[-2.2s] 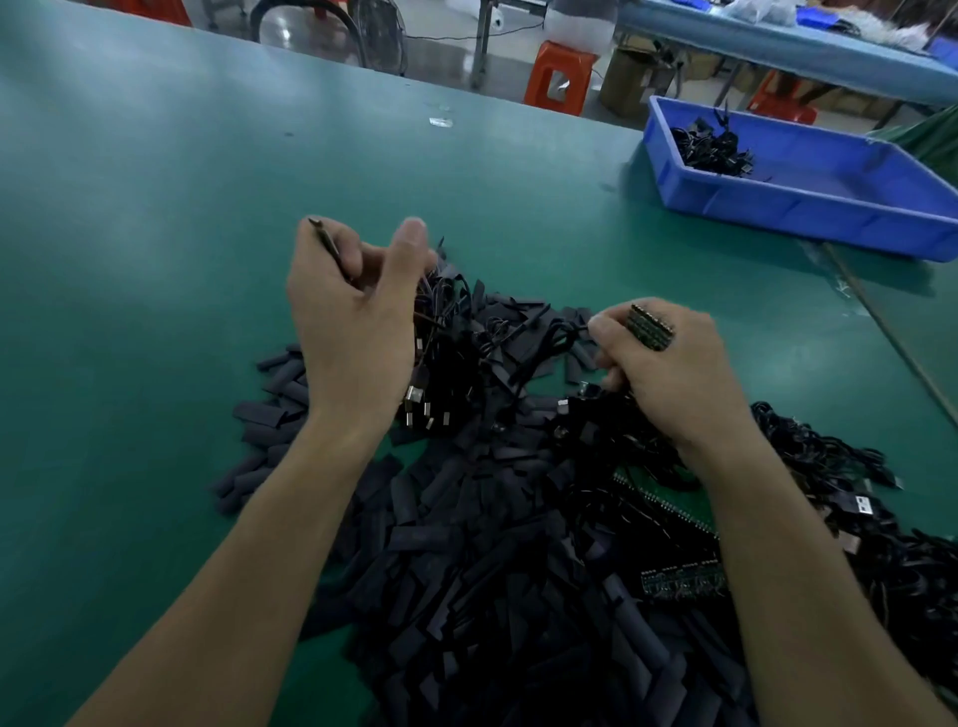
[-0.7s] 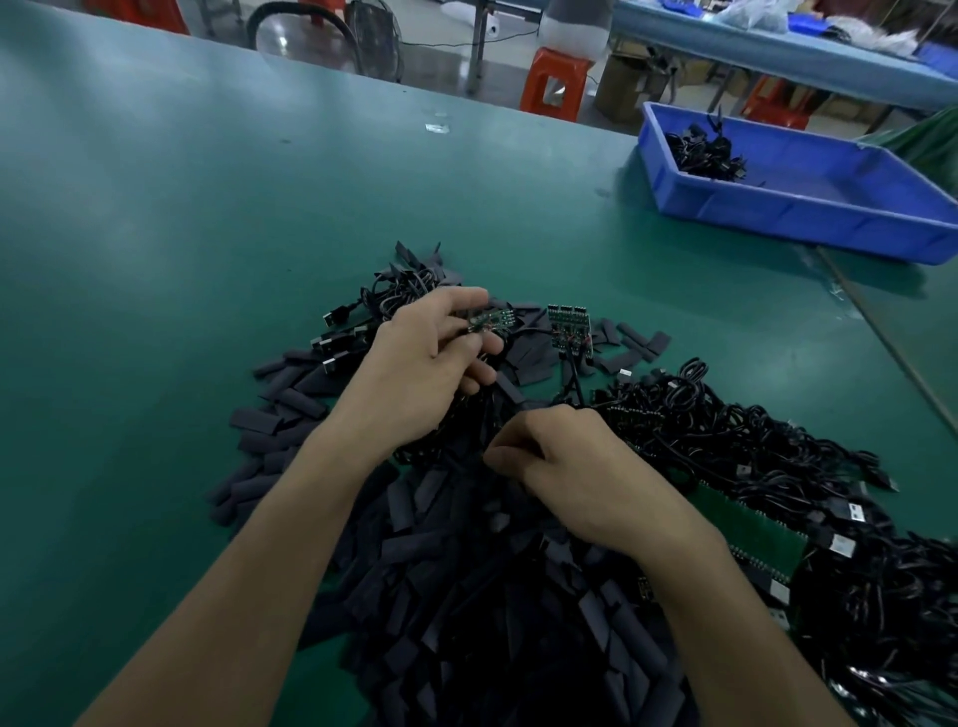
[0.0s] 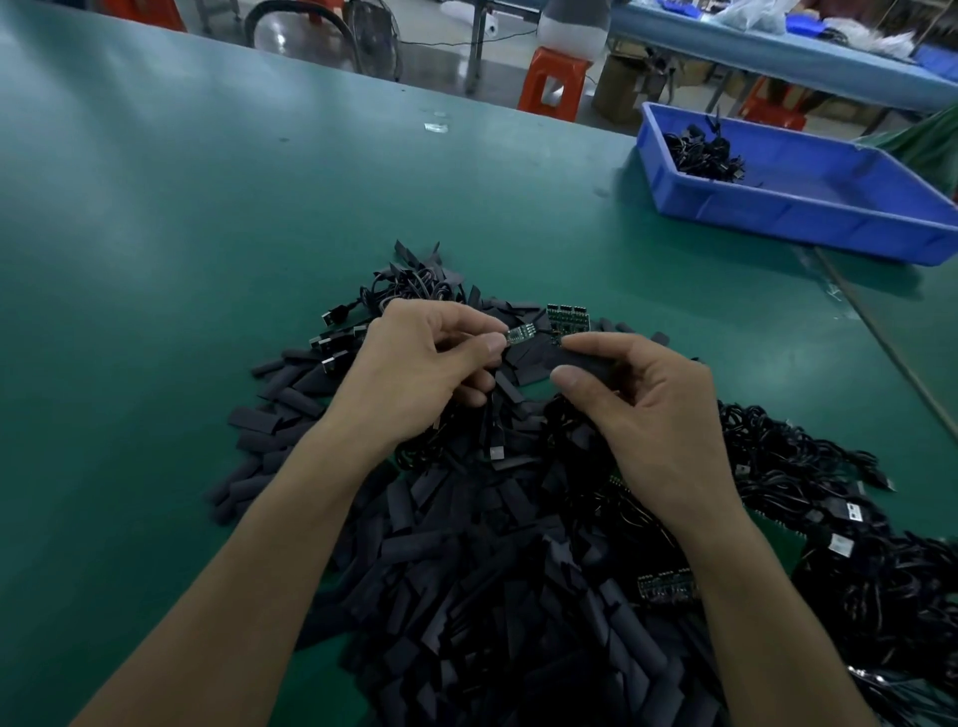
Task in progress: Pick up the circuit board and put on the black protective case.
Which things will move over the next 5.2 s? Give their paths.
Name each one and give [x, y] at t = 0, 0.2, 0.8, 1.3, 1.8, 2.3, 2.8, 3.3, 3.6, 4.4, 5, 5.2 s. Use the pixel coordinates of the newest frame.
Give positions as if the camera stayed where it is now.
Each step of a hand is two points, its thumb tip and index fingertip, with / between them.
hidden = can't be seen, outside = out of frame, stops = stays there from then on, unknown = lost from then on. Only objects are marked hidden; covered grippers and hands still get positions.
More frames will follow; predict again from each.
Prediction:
small green circuit board with black cable: [518, 334] [536, 345] [542, 356] [535, 374] [536, 379] [532, 382] [533, 377] hidden hidden hidden hidden hidden
black protective sleeve: [587, 363] [591, 356] [586, 359] [563, 378] [568, 378] [560, 382] [568, 379] [567, 389] [568, 389] [557, 358] [587, 308] [464, 234]
left hand: [496, 340]/[506, 336] [509, 350]/[520, 347] [516, 358]/[525, 361] [525, 380]/[523, 376] [522, 383]/[517, 370] [523, 390]/[513, 371] [524, 383]/[518, 403] [527, 391]/[519, 410] [520, 393]/[518, 415] [526, 383]/[526, 404] [517, 360]/[511, 393] [456, 278]/[456, 307]
right hand: [551, 370]/[560, 338] [572, 353]/[579, 336] [563, 361]/[571, 341] [553, 393]/[545, 366] [562, 384]/[557, 361] [551, 388]/[545, 367] [551, 388]/[549, 357] [548, 392]/[545, 368] [549, 391]/[545, 371] [560, 363]/[581, 330] [608, 298]/[620, 286] [577, 299]/[593, 260]

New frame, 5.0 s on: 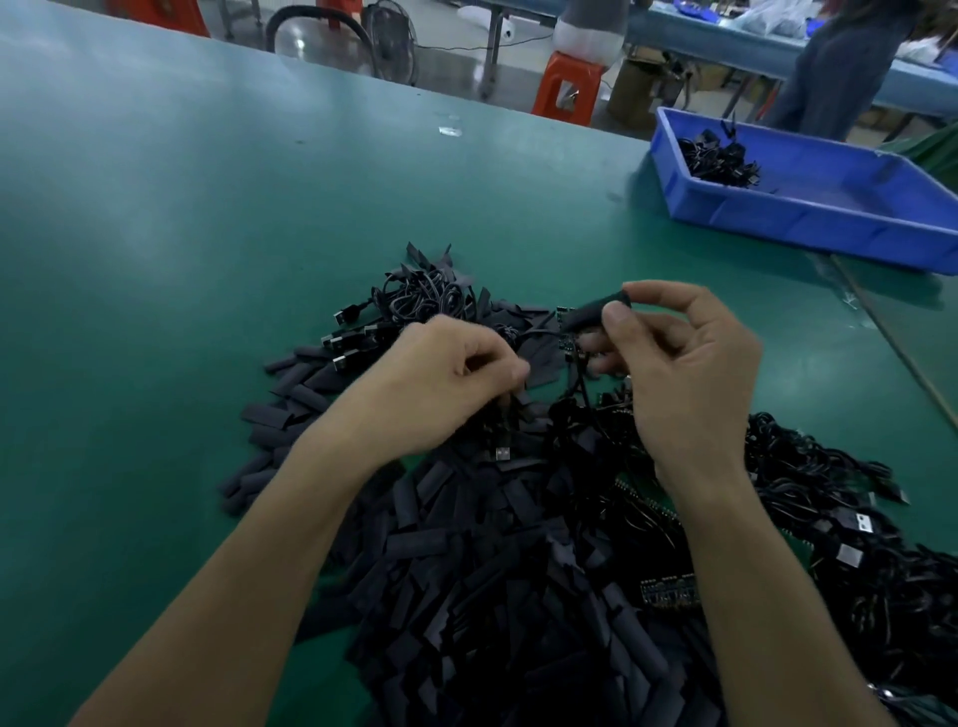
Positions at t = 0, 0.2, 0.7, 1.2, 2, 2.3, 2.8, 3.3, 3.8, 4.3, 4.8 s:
small green circuit board with black cable: hidden hidden hidden [578, 339] [529, 302] [472, 275] [470, 283] [466, 287] [490, 316] [517, 386] [524, 374]
strip of green circuit boards with cables: [570, 333] [570, 333] [583, 337] [609, 339] [665, 319] [645, 350] stops
black protective sleeve: [594, 312] [474, 237] hidden hidden hidden hidden hidden hidden hidden hidden hidden
black protective sleeve: hidden hidden hidden hidden hidden hidden hidden hidden [539, 390] [570, 386] [571, 383]
left hand: [524, 362]/[518, 394] [466, 280]/[465, 309] [440, 262]/[420, 258] [584, 355]/[568, 363] [520, 292]/[525, 311] [467, 252]/[469, 262] [472, 289]/[506, 279] [465, 294]/[495, 320] [491, 323]/[512, 349] [515, 392]/[512, 388] [506, 370]/[523, 369]
right hand: [615, 302]/[628, 291] [585, 303]/[602, 265] [565, 344]/[580, 343] [592, 347]/[587, 354] [636, 319]/[650, 325] [633, 330]/[637, 294] [456, 467]/[477, 448] [457, 497]/[489, 489] [540, 389]/[529, 376] [542, 383]/[539, 362] [555, 381]/[550, 370]

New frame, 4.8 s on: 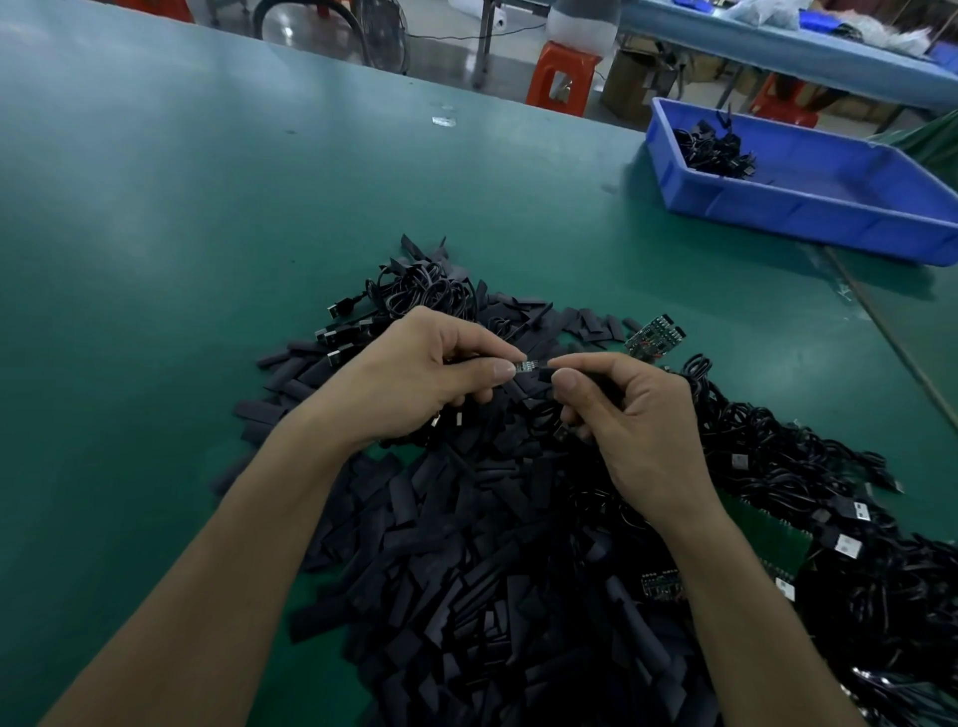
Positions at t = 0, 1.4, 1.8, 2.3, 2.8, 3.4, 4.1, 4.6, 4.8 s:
small green circuit board with black cable: [524, 367] [522, 369] [512, 384] [514, 378] [518, 369] [516, 375] [519, 377] [519, 379] hidden
black protective sleeve: [572, 376] [561, 377] [554, 389] [551, 385] [565, 385] [562, 388] stops
left hand: [506, 363]/[523, 361] [506, 362]/[521, 367] [503, 369]/[517, 374] [512, 369]/[500, 364] [511, 350]/[485, 361] [502, 363]/[487, 391] [506, 375]/[494, 400] [508, 381]/[501, 406] [508, 383]/[504, 409]
right hand: [556, 374]/[550, 363] [542, 381]/[545, 355] [530, 398]/[525, 369] [533, 396]/[527, 365] [541, 384]/[539, 365] [540, 384]/[537, 364] [532, 384]/[529, 359] [529, 386]/[527, 363] [524, 387]/[528, 353]

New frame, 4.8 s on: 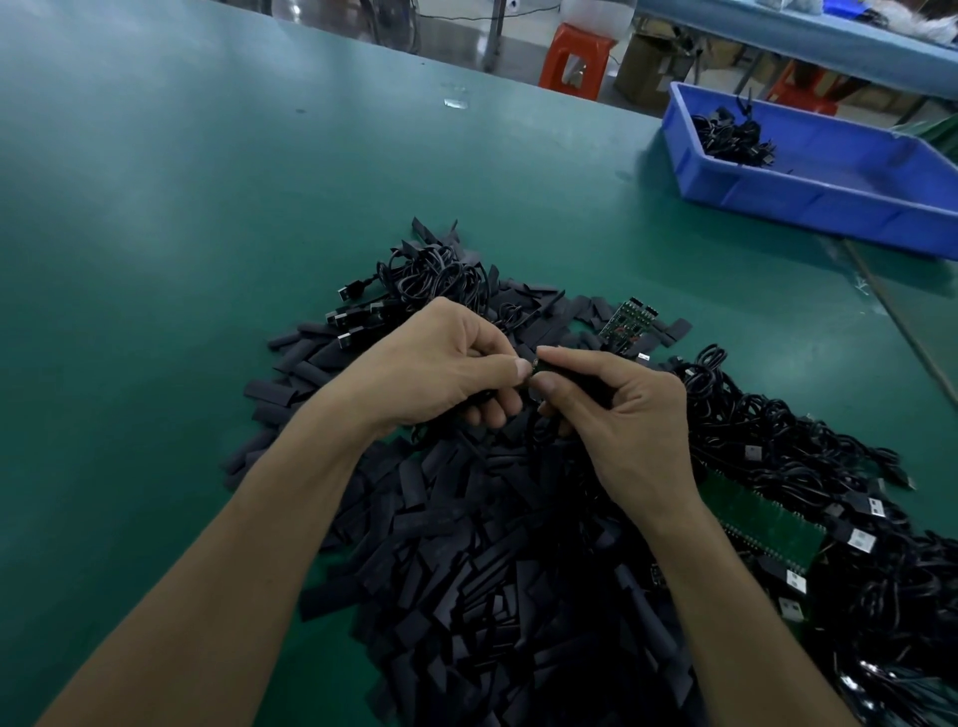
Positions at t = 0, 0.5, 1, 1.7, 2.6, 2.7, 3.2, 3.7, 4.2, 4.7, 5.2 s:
small green circuit board with black cable: hidden hidden hidden hidden hidden hidden [610, 321] [609, 330] [486, 228] [379, 188] [504, 182]
strip of green circuit boards with cables: [629, 322] [629, 322] [629, 322] [629, 322] [636, 317] [636, 316] [637, 322] [641, 331] [740, 332] [794, 333] [644, 342]
black protective sleeve: [573, 378] [563, 347] [572, 335] [566, 332] hidden hidden hidden hidden hidden hidden hidden
left hand: [520, 369]/[516, 394] [523, 355]/[524, 383] [537, 360]/[541, 385] [530, 351]/[536, 375] [465, 248]/[436, 250] [466, 249]/[434, 228] [631, 336]/[604, 342] [630, 352]/[614, 357] [505, 231]/[513, 253] [408, 180]/[428, 207] [487, 215]/[525, 177]
right hand: [538, 373]/[542, 338] [569, 347]/[599, 310] [589, 334]/[610, 299] [576, 345]/[591, 313] [621, 318]/[632, 321] [619, 320]/[629, 321] [616, 326]/[621, 340] [624, 341]/[604, 351] [730, 314]/[726, 324] [788, 325]/[804, 335] [624, 346]/[633, 322]

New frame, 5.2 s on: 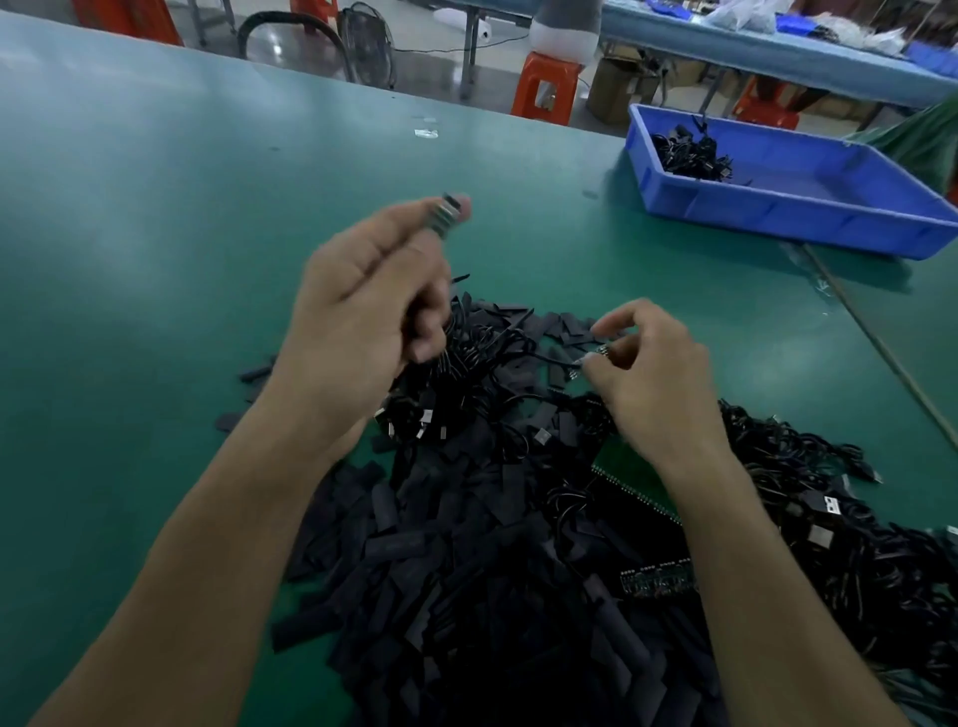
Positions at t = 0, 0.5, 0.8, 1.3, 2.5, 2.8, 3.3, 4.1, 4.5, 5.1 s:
small green circuit board with black cable: [443, 216] [469, 359] [454, 353] [474, 354] [508, 359] [514, 359] [511, 369] stops
black protective sleeve: hidden hidden hidden hidden [561, 360] [558, 360] [557, 369] [544, 369] [540, 378] [549, 374]
left hand: [430, 247]/[462, 210] [454, 340]/[465, 353] [438, 352]/[460, 328] [459, 356]/[465, 354] [489, 366]/[490, 363] [491, 365]/[495, 362] [488, 368]/[491, 367] [495, 371]/[496, 366] [509, 390]/[495, 369] [498, 372]/[495, 392]
right hand: [583, 360]/[589, 337] [480, 484]/[485, 445] [477, 512]/[483, 480] [468, 466]/[484, 460] [545, 355]/[547, 352] [545, 357]/[547, 356] [535, 375]/[532, 353] [532, 385]/[530, 351] [520, 385]/[518, 358] [525, 379]/[523, 345]

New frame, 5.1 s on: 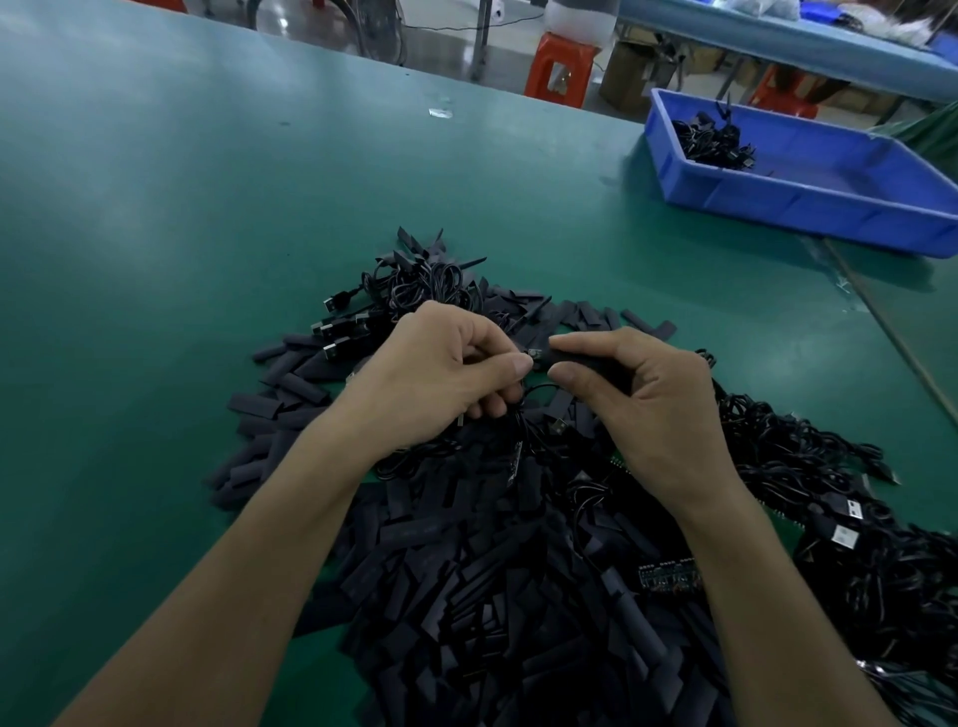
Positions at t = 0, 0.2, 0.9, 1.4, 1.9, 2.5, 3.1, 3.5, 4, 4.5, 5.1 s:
black protective sleeve: [576, 363] [579, 364] [563, 367] [571, 373] [569, 372] [572, 375] [559, 343] [562, 334] [554, 252] hidden hidden
left hand: [522, 359]/[518, 379] [521, 365]/[519, 382] [529, 370]/[520, 387] [533, 363]/[516, 380] [525, 363]/[515, 384] [528, 368]/[518, 392] [522, 363]/[525, 383] [530, 367]/[537, 384] [498, 300]/[500, 327] [446, 248]/[426, 264] [455, 246]/[454, 262]
right hand: [553, 367]/[552, 332] [559, 363]/[555, 339] [562, 359]/[554, 354] [544, 377]/[545, 343] [538, 374]/[545, 337] [541, 385]/[548, 348] [565, 348]/[586, 317] [560, 329]/[583, 313] [617, 310]/[634, 284] [543, 421]/[501, 368] [491, 472]/[481, 455]

